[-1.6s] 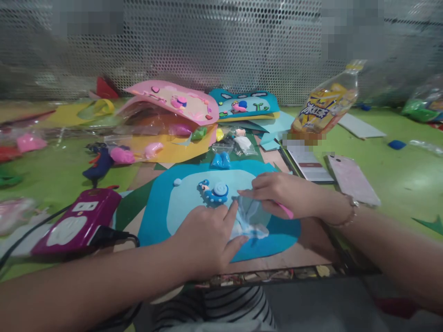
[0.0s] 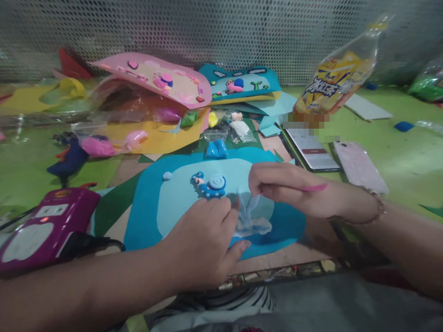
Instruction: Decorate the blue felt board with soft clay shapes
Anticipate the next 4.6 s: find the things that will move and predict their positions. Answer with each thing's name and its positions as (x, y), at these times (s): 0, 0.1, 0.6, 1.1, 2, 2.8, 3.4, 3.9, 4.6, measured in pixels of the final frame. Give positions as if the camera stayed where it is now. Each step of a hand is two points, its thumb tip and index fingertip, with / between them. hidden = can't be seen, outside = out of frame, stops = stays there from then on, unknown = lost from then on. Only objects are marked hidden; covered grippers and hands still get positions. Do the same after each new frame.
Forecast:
pink clay sculpting tool: (305, 189) (284, 186) (268, 185) (270, 187) (292, 201) (273, 205) (283, 193) (294, 187) (270, 192)
blue felt board with clay snail: (215, 203) (215, 203) (215, 203) (215, 203) (215, 203) (215, 203) (215, 203) (215, 203) (204, 207)
left hand: (246, 241)/(238, 213) (245, 244)/(241, 217) (246, 252)/(252, 226) (246, 253)/(252, 225) (248, 251)/(249, 211) (246, 255)/(241, 233) (246, 248)/(246, 211) (247, 246)/(250, 213) (235, 260)/(240, 224)
right hand: (264, 191)/(262, 204) (256, 187)/(256, 194) (244, 182)/(247, 184) (245, 185)/(247, 187) (276, 180)/(276, 201) (250, 199)/(257, 211) (271, 180)/(264, 196) (275, 168)/(271, 187) (254, 196)/(254, 197)

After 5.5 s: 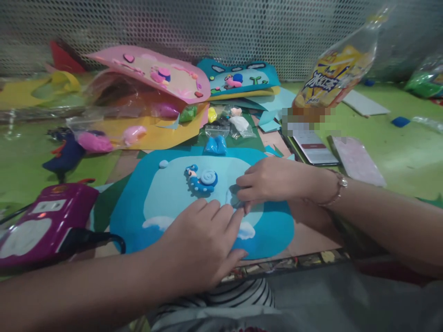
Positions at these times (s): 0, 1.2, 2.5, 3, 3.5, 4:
pink clay sculpting tool: hidden (255, 192) (253, 188) (250, 192) (247, 184) (249, 185)
left hand: (243, 247)/(243, 209) (245, 234)/(241, 206) (244, 239)/(246, 202) (243, 238)/(241, 202) (240, 234)/(242, 204) (241, 239)/(246, 209)
right hand: (244, 207)/(248, 197) (246, 211)/(252, 190) (241, 202)/(248, 185) (241, 210)/(245, 189) (240, 205)/(245, 183) (239, 200)/(245, 185)

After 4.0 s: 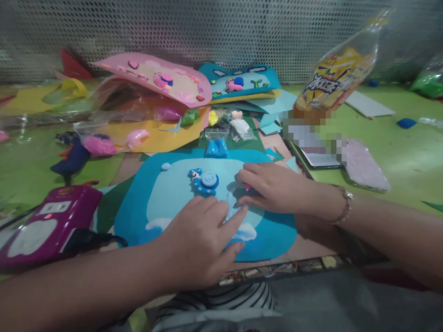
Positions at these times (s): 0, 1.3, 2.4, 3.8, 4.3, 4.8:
pink clay sculpting tool: (248, 188) (262, 192) (256, 201) (254, 189) (259, 205) (254, 201)
left hand: (239, 243)/(245, 212) (265, 253)/(246, 202) (252, 256)/(240, 217) (248, 253)/(245, 211) (244, 240)/(236, 212) (241, 232)/(243, 217)
right hand: (239, 203)/(244, 188) (247, 209)/(259, 193) (239, 215)/(250, 196) (239, 199)/(248, 186) (242, 222)/(252, 200) (238, 217)/(248, 196)

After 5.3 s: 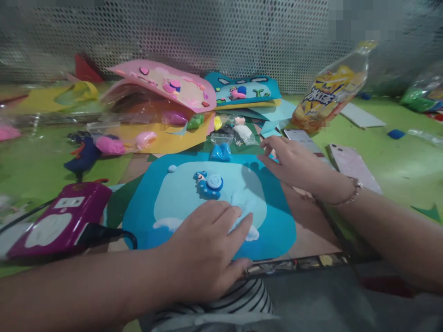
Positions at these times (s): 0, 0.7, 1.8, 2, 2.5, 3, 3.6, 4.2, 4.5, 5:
pink clay sculpting tool: (271, 155) (276, 153) (278, 178) (274, 192) (275, 197) (277, 195) (294, 194) (291, 192) (293, 187) (286, 169)
blue felt board with clay snail: (210, 205) (216, 200) (224, 193) stops
left hand: (252, 261)/(254, 220) (252, 283)/(264, 234) (239, 246)/(238, 214) (240, 245)/(242, 211) (241, 244)/(240, 213) (239, 241)/(239, 208) (239, 246)/(239, 201) (240, 243)/(243, 201) (235, 242)/(225, 203) (246, 272)/(240, 221)
right hand: (259, 158)/(261, 152) (263, 161)/(265, 162) (265, 200)/(273, 185) (260, 207)/(265, 191) (257, 201)/(265, 193) (259, 202)/(267, 191) (270, 204)/(258, 197) (273, 204)/(259, 197) (273, 200)/(262, 195) (263, 165)/(258, 169)

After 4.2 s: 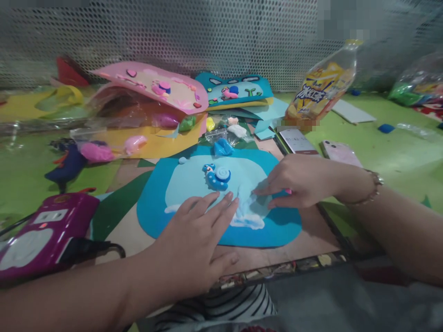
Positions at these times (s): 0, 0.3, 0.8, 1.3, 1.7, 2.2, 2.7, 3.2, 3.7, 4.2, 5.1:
pink clay sculpting tool: (287, 192) (289, 186) (281, 168) hidden hidden hidden hidden hidden hidden hidden (220, 152)
blue felt board with clay snail: (220, 195) (220, 195) (220, 195) (220, 195) (220, 195) (220, 195) (220, 195) (231, 196) (242, 221) (264, 238) (259, 228)
left hand: (237, 247)/(239, 203) (231, 246)/(221, 206) (244, 279)/(236, 224) (195, 187)/(179, 175) (196, 190)/(185, 164) (194, 186)/(181, 158) (199, 188)/(190, 162) (204, 195)/(197, 165) (208, 215)/(209, 179) (216, 235)/(208, 193) (215, 230)/(196, 197)
right hand: (269, 204)/(255, 198) (269, 201)/(258, 196) (257, 166)/(253, 169) (251, 172)/(245, 172) (254, 177)/(245, 176) (255, 178)/(245, 176) (259, 161)/(256, 161) (256, 163)/(258, 152) (286, 164)/(283, 170) (298, 160)/(299, 168) (211, 157)/(202, 145)

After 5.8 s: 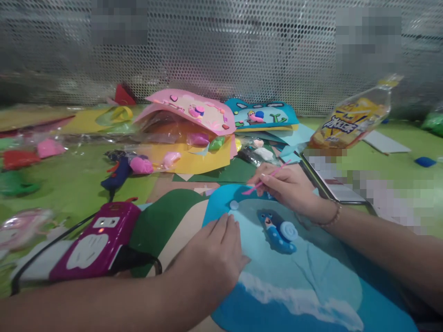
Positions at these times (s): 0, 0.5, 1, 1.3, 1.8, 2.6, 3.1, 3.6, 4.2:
pink clay sculpting tool: (262, 184) (258, 193) (258, 197) (259, 198) (258, 199) (261, 197) (264, 195) (258, 195) (256, 194)
left hand: (247, 255)/(238, 227) (251, 255)/(245, 229) stops
right hand: (258, 176)/(253, 187) (256, 190)/(244, 191) (257, 195)/(241, 194) (258, 197)/(242, 194) (258, 196)/(241, 195) (262, 194)/(245, 194) (263, 191)/(250, 192) (253, 193)/(245, 191) (250, 192)/(242, 192)

